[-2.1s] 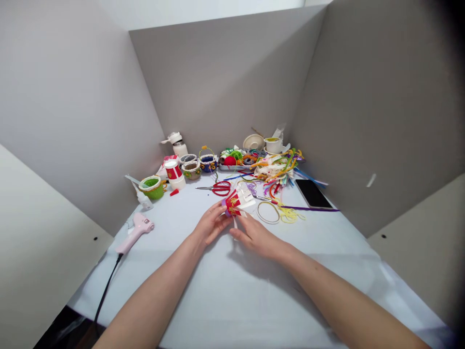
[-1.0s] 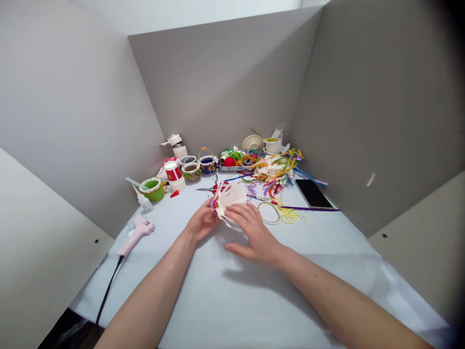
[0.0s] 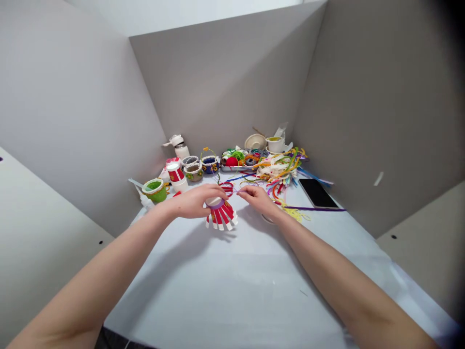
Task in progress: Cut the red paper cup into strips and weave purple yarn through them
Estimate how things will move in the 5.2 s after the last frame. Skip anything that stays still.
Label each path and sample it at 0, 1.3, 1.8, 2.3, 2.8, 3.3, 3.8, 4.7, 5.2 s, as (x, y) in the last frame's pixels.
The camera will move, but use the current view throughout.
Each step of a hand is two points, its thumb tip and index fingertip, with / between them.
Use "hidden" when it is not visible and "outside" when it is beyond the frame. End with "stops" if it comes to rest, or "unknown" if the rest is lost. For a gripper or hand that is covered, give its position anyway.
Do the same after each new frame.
red paper cup cut into strips: (221, 213) (225, 217) (224, 218) (221, 223) (219, 242) (220, 244) (226, 243) (221, 224) (220, 225)
purple yarn: (243, 191) (246, 192) (245, 192) (246, 193) (240, 207) (240, 207) (242, 207) (242, 199) (245, 196)
left hand: (210, 209)/(230, 201) (219, 217)/(236, 203) (224, 215)/(235, 202) (224, 212)/(233, 209) (214, 234)/(226, 228) (210, 240)/(225, 226) (220, 251)/(236, 231) (222, 230)/(228, 215) (228, 236)/(228, 215)
right hand: (238, 193)/(238, 197) (237, 200)/(237, 203) (237, 201)/(236, 204) (237, 202)/(236, 205) (239, 203)/(236, 207) (238, 203)/(236, 207) (237, 204)/(236, 207) (240, 198)/(239, 201) (242, 194)/(243, 197)

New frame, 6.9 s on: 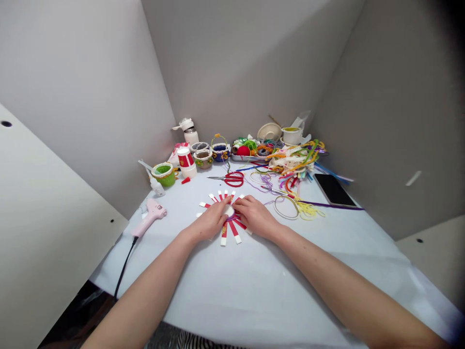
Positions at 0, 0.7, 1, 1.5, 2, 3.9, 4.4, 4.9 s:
purple yarn: (266, 184) (267, 187) (267, 188) (267, 190) (271, 199) (265, 199) (257, 198) (258, 198)
left hand: (226, 216)/(232, 197) (226, 216)/(234, 199) (226, 216)/(233, 198) (227, 216)/(234, 199) (227, 216)/(235, 201) (220, 217)/(237, 209) stops
right hand: (241, 214)/(230, 209) (241, 213)/(230, 210) (240, 213)/(234, 211) (241, 216)/(242, 221) (247, 231)/(242, 238) (245, 245)/(243, 253) (235, 256)/(236, 263) (257, 221)/(259, 227)

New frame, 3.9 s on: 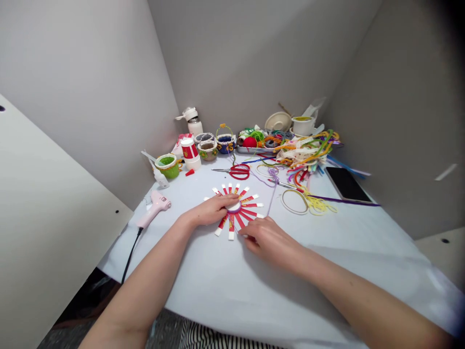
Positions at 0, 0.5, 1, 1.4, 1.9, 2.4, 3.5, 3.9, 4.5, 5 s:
purple yarn: (273, 192) (265, 191) (265, 191) (268, 185) (279, 194) (273, 177) stops
left hand: (225, 210)/(243, 202) (230, 211)/(244, 202) (229, 210)/(243, 202) (233, 212)/(244, 202) (232, 215)/(247, 206) (229, 218)/(247, 208) (234, 217)/(235, 190) (229, 215)/(231, 189) (229, 216)/(232, 191) (229, 215)/(233, 193)
right hand: (250, 239)/(248, 247) (239, 250)/(241, 257) (264, 215)/(265, 221) (266, 200)/(263, 202) (308, 187)/(305, 183) (250, 218)/(249, 222) (236, 212)/(231, 201) (236, 214)/(232, 198) (238, 214)/(234, 195) (240, 214)/(235, 193)

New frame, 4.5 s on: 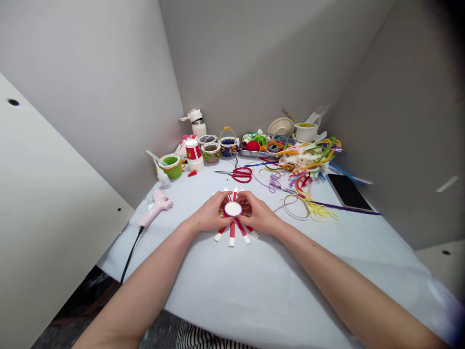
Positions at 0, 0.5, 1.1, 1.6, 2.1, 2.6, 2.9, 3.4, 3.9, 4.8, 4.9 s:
right hand: (239, 217)/(236, 198) (241, 217)/(237, 195) (243, 214)/(238, 197) (251, 212)/(244, 204) (252, 213)/(245, 206) (252, 216)/(244, 210) (251, 217)/(242, 211) (250, 217)/(243, 212) (240, 216)/(237, 202) (241, 217)/(238, 200) (244, 218)/(242, 207)

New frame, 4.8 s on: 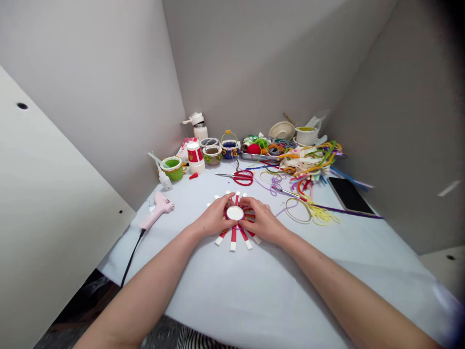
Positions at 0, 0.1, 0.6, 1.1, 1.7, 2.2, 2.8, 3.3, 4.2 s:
purple yarn: (276, 185) (276, 185) (278, 192) (279, 197) (276, 200) (275, 191) (276, 192) (276, 194) (277, 201)
left hand: (235, 222)/(237, 195) (235, 222)/(237, 195) (232, 204)/(236, 196) (236, 222)/(238, 197) (236, 222)/(238, 198) (236, 224)/(238, 202) (242, 227)/(242, 202) (232, 228)/(240, 203) (232, 229)/(240, 201)
right hand: (242, 221)/(240, 203) (246, 221)/(243, 210) (254, 224)/(253, 230) (260, 243)/(253, 250) (266, 252)/(260, 256) (258, 214)/(260, 220) (258, 214)/(260, 220) (260, 235)/(256, 239) (262, 266)/(255, 268)

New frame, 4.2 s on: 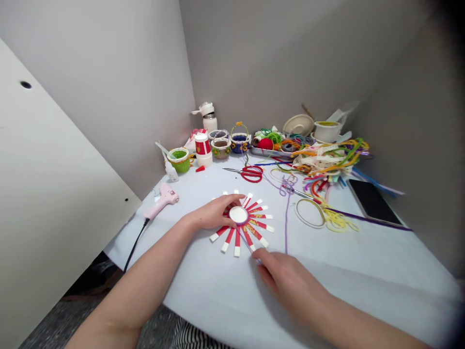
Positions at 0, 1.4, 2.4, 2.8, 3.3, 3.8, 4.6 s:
purple yarn: (287, 201) (288, 198) (288, 190) (289, 190) (290, 198) (288, 199) (289, 194)
left hand: (237, 226)/(246, 198) (237, 225)/(247, 199) (243, 224)/(248, 197) (238, 226)/(250, 204) (234, 226)/(250, 208) stops
right hand: (265, 267)/(257, 268) (269, 241)/(272, 249) (260, 210)/(262, 215) (265, 218)/(265, 223) (266, 254)/(264, 265) (267, 266)/(261, 272) (274, 237)/(273, 246)

